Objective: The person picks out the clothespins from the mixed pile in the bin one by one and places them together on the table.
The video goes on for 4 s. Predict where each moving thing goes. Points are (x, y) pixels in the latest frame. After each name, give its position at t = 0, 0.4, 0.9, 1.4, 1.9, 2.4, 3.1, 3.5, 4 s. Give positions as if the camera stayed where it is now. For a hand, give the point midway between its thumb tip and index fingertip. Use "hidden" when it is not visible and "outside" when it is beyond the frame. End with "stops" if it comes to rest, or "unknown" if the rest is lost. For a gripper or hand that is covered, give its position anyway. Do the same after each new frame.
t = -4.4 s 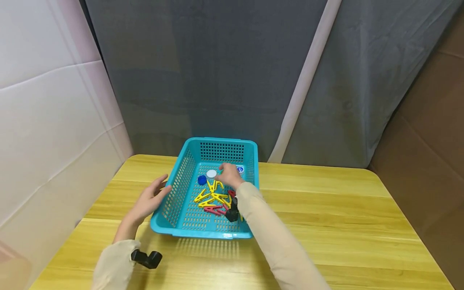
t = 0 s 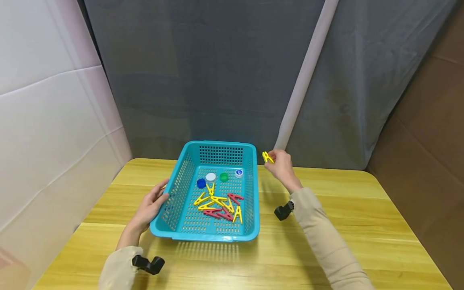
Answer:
yellow clothespin: (268, 157) (276, 162) (281, 171) (280, 180) (276, 185) (274, 188) stops
right hand: (257, 159) (265, 163) (269, 172) (268, 181) (264, 186) (263, 189) (261, 177) (256, 167) unknown

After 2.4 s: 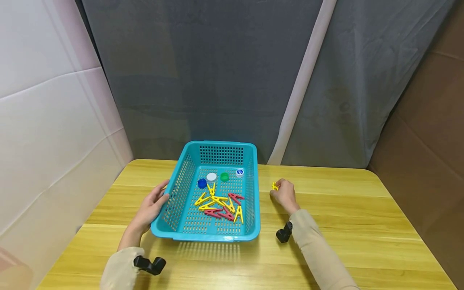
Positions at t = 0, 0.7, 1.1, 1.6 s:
right hand: (263, 189) (262, 177) (257, 166) unknown

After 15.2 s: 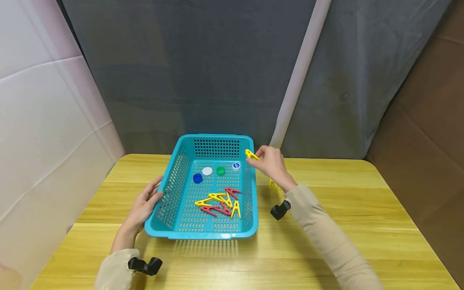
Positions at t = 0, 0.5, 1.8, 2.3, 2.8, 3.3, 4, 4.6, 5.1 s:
yellow clothespin: (252, 155) (274, 160) (295, 181) stops
right hand: (242, 159) (264, 164) (285, 185) (286, 186) (286, 188) (285, 188) (277, 168) (244, 152) (216, 151)

